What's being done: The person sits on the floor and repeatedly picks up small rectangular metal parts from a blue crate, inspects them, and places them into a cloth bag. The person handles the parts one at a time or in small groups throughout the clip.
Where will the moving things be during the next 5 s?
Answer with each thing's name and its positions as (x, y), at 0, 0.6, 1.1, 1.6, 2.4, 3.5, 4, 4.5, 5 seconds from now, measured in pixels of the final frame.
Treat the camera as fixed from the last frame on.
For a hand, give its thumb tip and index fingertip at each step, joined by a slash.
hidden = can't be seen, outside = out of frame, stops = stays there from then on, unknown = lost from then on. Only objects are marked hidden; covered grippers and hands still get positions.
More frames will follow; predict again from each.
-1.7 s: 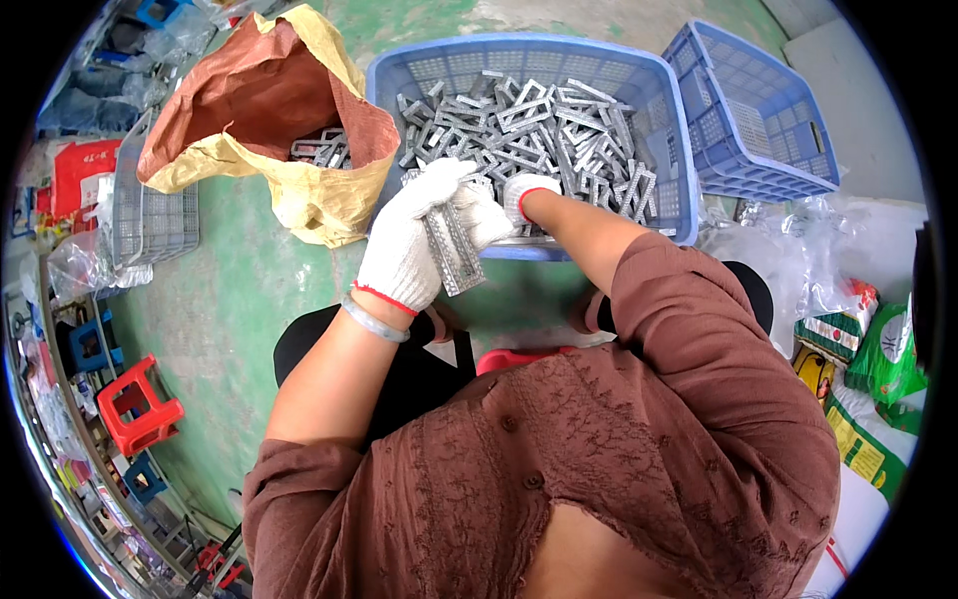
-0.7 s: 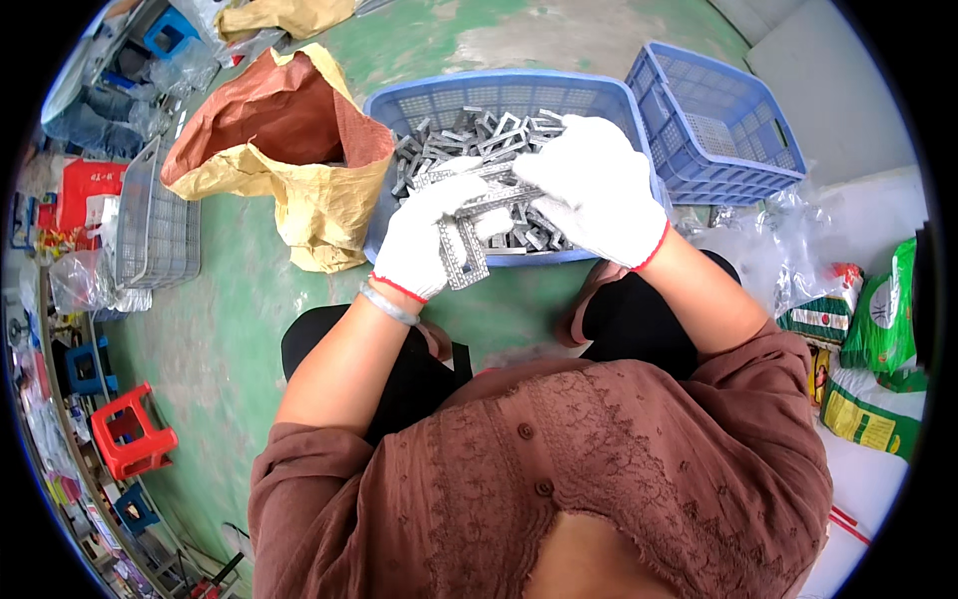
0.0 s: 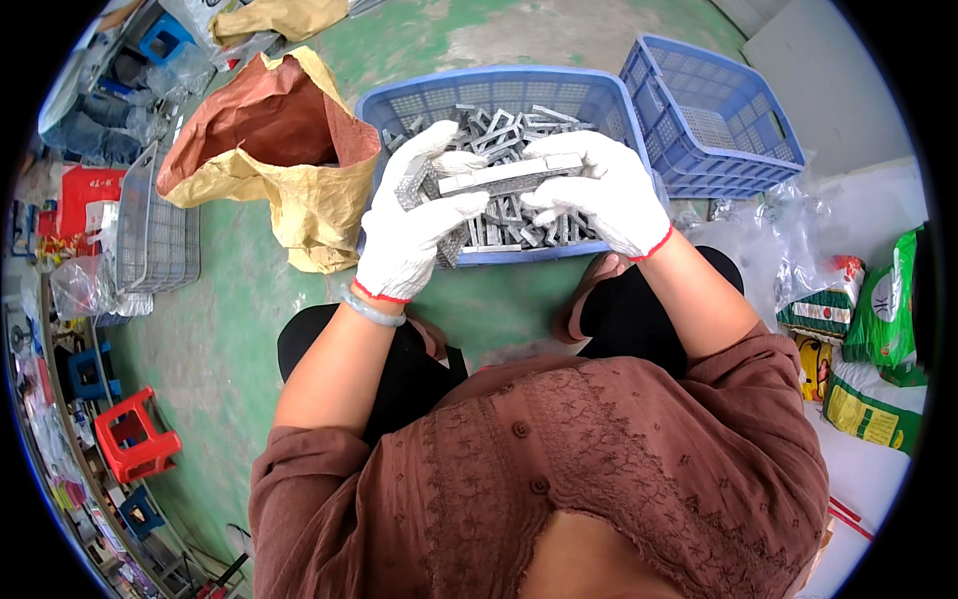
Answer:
bunch of rectangular metal frames: (431, 210) (439, 222) (471, 223) (251, 95) hidden hidden hidden hidden hidden
rectangular metal frame: (509, 175) (513, 178) (480, 194) (261, 85) hidden hidden hidden hidden hidden
rectangular metal frame: hidden hidden hidden hidden hidden (479, 175) (473, 168) (476, 165) (436, 199)
left hand: (474, 201)/(451, 133) (467, 200)/(444, 136) (445, 167)/(463, 155) (263, 53)/(272, 36) (479, 196)/(476, 184) (432, 161)/(455, 169) (418, 146)/(442, 138) (399, 133)/(448, 134) (402, 153)/(436, 154)
right hand: (547, 184)/(528, 151) (549, 183)/(533, 155) (513, 202)/(497, 184) (547, 166)/(532, 128) (501, 195)/(511, 179) (507, 184)/(469, 135) (510, 185)/(484, 162) (513, 181)/(489, 147) (492, 220)/(466, 202)

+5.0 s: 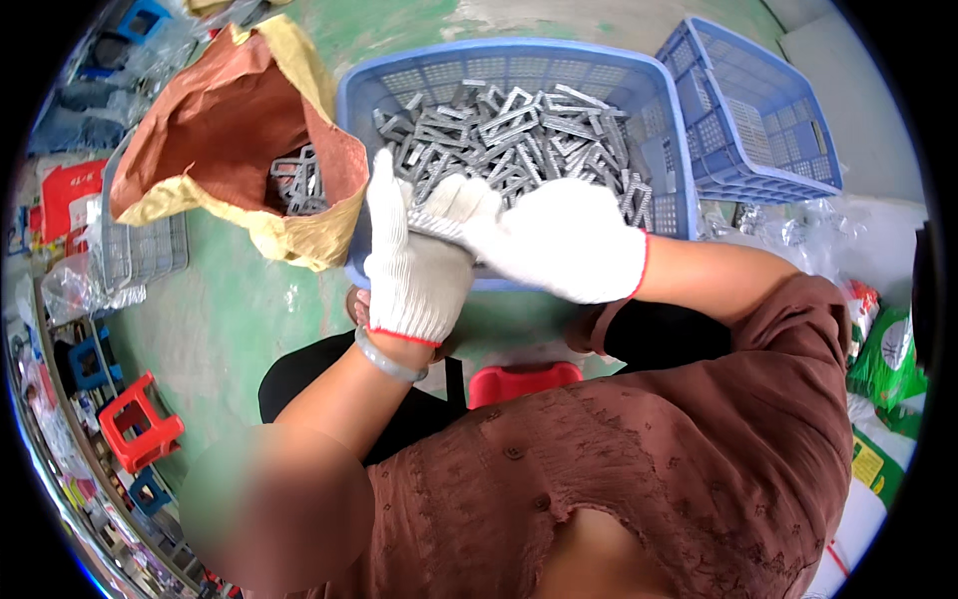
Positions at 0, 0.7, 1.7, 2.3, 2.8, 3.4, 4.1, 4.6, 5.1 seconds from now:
rectangular metal frame: (439, 228) (458, 267) (466, 263) (472, 269) (480, 269) (485, 268) (487, 270) (483, 257) (484, 247)
rectangular metal frame: hidden hidden (535, 164) (556, 176) (562, 172) (563, 172) (565, 169) (557, 175) (550, 181)
left hand: (392, 171)/(439, 164) (454, 187)/(475, 183) (440, 172)/(475, 159) (446, 160)/(491, 162) (453, 161)/(501, 169) (458, 159)/(504, 172) (453, 165)/(489, 151) (454, 159)/(487, 157) (456, 155)/(479, 158)
right hand: (508, 252)/(476, 226) (604, 150)/(598, 118) (597, 111)/(566, 109) (625, 130)/(586, 142) (630, 118)/(589, 140) (630, 116)/(594, 131) (638, 107)/(596, 124) (624, 136)/(590, 140) (616, 158)/(581, 163)

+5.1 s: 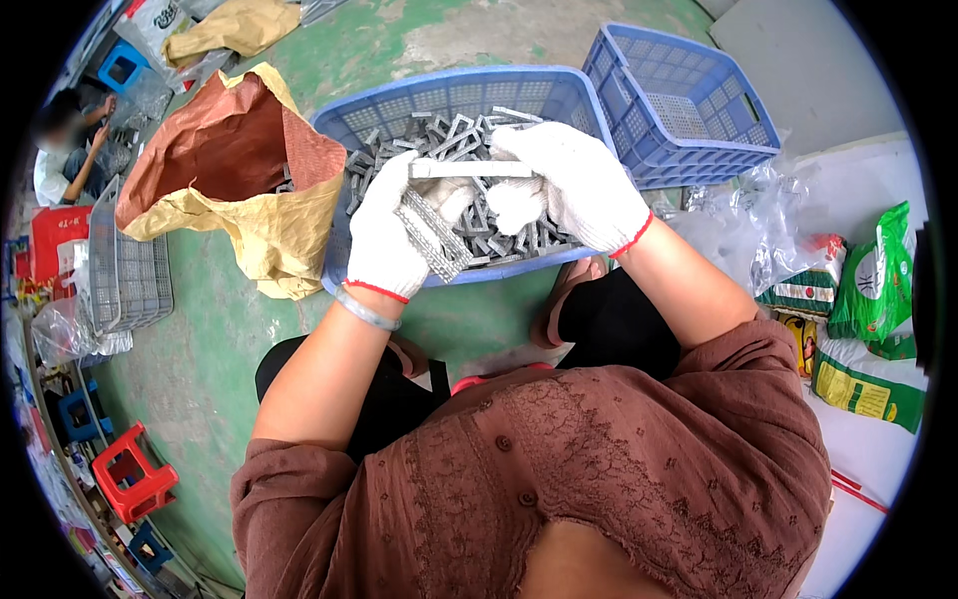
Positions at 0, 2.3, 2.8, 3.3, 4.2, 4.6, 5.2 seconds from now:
rectangular metal frame: (431, 235) (420, 241) (413, 246) (430, 246) (430, 250) (442, 248) (433, 245)
rectangular metal frame: (473, 169) (442, 230) (439, 234) (444, 236) (449, 239) (463, 238) (454, 225)
rectangular metal frame: hidden hidden hidden (498, 109) (488, 184) (507, 171) (499, 183)
left hand: (400, 163)/(419, 163) (383, 164)/(421, 177) (397, 170)/(434, 174) (406, 176)/(428, 166) (416, 183)/(424, 147) (427, 183)/(449, 148) (392, 164)/(440, 142)
right hand: (515, 136)/(493, 148) (537, 146)/(538, 125) (528, 143)/(542, 145) (529, 110)/(516, 97) (543, 223)/(499, 151) (546, 194)/(526, 132) (552, 212)/(494, 165)

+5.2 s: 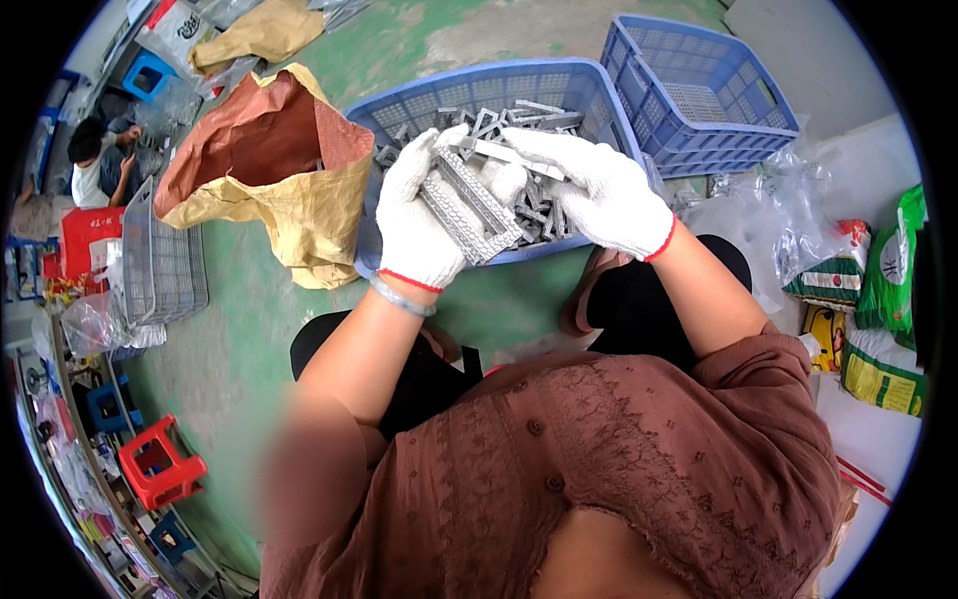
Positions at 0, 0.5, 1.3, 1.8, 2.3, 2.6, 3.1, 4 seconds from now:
rectangular metal frame: (458, 219) (455, 202) (424, 211) (318, 135) hidden hidden hidden hidden
rectangular metal frame: (477, 199) (473, 188) (456, 183) (336, 110) hidden hidden hidden hidden
rectangular metal frame: (518, 160) (489, 175) (491, 135) (527, 67) (518, 90) (510, 108) (524, 161) (691, 127)
left hand: (417, 144)/(462, 125) (424, 136)/(451, 126) (380, 140)/(443, 132) (268, 64)/(318, 53) (233, 116)/(239, 130) (296, 77)/(285, 69) (506, 202)/(480, 138) (506, 191)/(485, 153)
right hand: (570, 186)/(511, 143) (505, 258)/(483, 186) (541, 169)/(485, 164) (578, 121)/(532, 109) (538, 144)/(550, 55) (551, 145)/(545, 55) (567, 142)/(559, 72) (705, 137)/(708, 84)

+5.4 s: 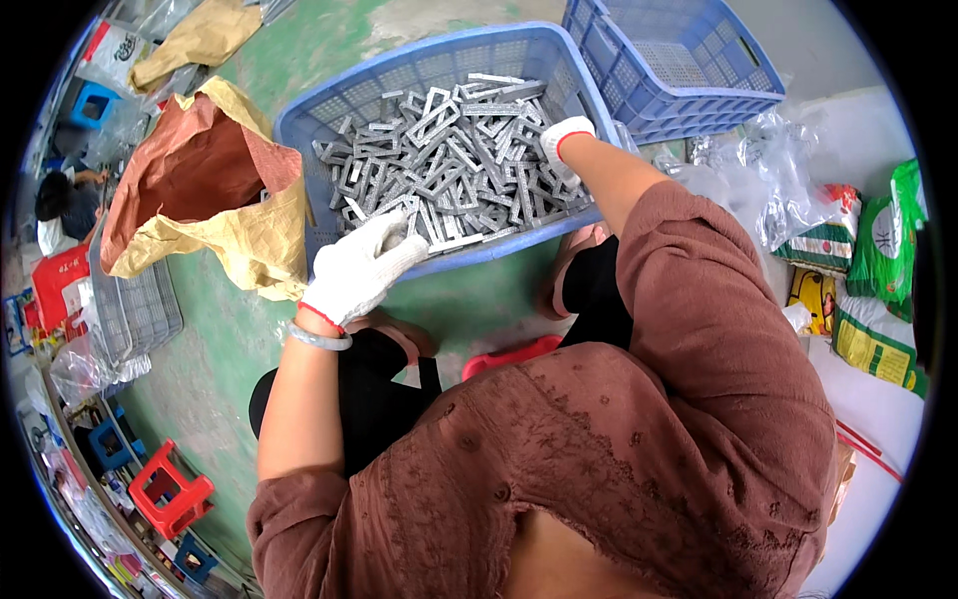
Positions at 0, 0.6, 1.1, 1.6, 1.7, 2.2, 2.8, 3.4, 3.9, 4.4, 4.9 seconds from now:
rectangular metal frame: hidden hidden (532, 142) (450, 160) (457, 170) (447, 169) (456, 173) (458, 167) (446, 180) (445, 176) (415, 188)
rectangular metal frame: hidden hidden (545, 156) (530, 185) (526, 196) (498, 201) (497, 192) (489, 193) hidden hidden hidden
left hand: (422, 250)/(397, 225) (426, 253)/(406, 229) (435, 235)/(413, 212) (425, 201)/(417, 140) (416, 210)/(417, 153) (410, 206)/(405, 163) (415, 205)/(411, 155) (417, 201)/(413, 160) (421, 209)/(407, 147) (438, 215)/(383, 126) (376, 199)/(366, 130)
right hand: (572, 176)/(561, 156) (573, 182)/(569, 166) (547, 158)/(532, 137) (534, 163)/(501, 120) (534, 177)/(504, 136) (511, 185)/(480, 146) (516, 185)/(489, 141) (518, 187)/(489, 151) (520, 182)/(484, 140) (526, 169)/(484, 139) (507, 168)/(461, 122)

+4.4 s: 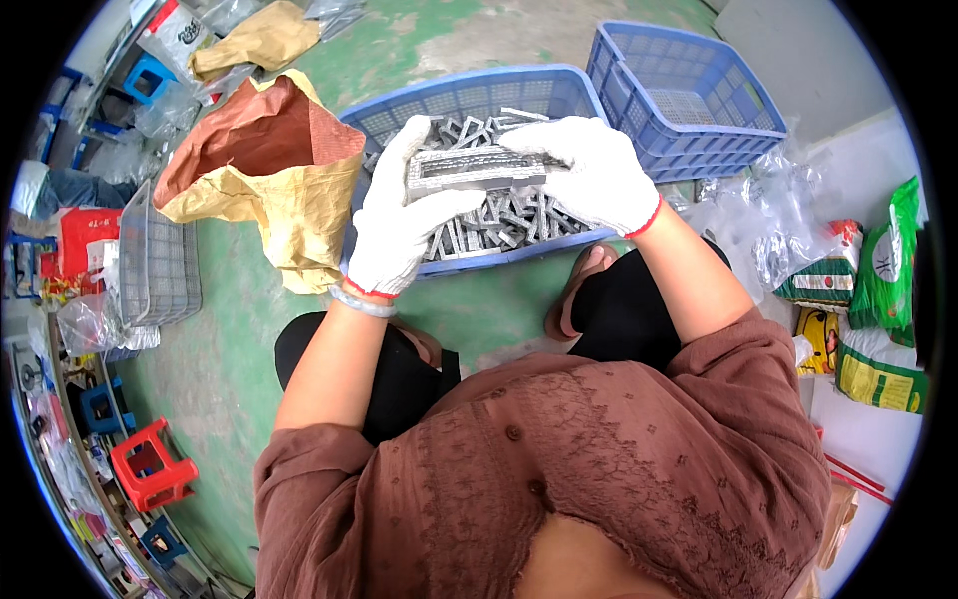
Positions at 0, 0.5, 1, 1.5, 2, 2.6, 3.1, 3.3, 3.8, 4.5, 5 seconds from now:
rectangular metal frame: (476, 169) (451, 179) (430, 226) (450, 242) (449, 243) (452, 248) (451, 252) (454, 254) (438, 236) (291, 128) hidden
rectangular metal frame: hidden hidden (512, 164) (509, 179) (511, 169) (512, 167) (513, 163) (512, 166) (482, 178) (323, 50) hidden
left hand: (467, 196)/(432, 127) (420, 181)/(417, 130) (395, 163)/(427, 132) (456, 174)/(466, 145) (448, 172)/(458, 155) (456, 179)/(459, 154) (455, 184)/(456, 151) (460, 181)/(457, 148) (443, 187)/(434, 139) (276, 79)/(285, 60) (242, 127)/(240, 107)
right hand: (539, 170)/(508, 143) (524, 168)/(492, 127) (521, 149)/(505, 132) (517, 152)/(491, 171) (526, 112)/(491, 163) (534, 107)/(498, 159) (535, 104)/(504, 148) (526, 116)/(508, 134) (520, 199)/(479, 115) (530, 114)/(536, 65) (544, 141)/(542, 104)

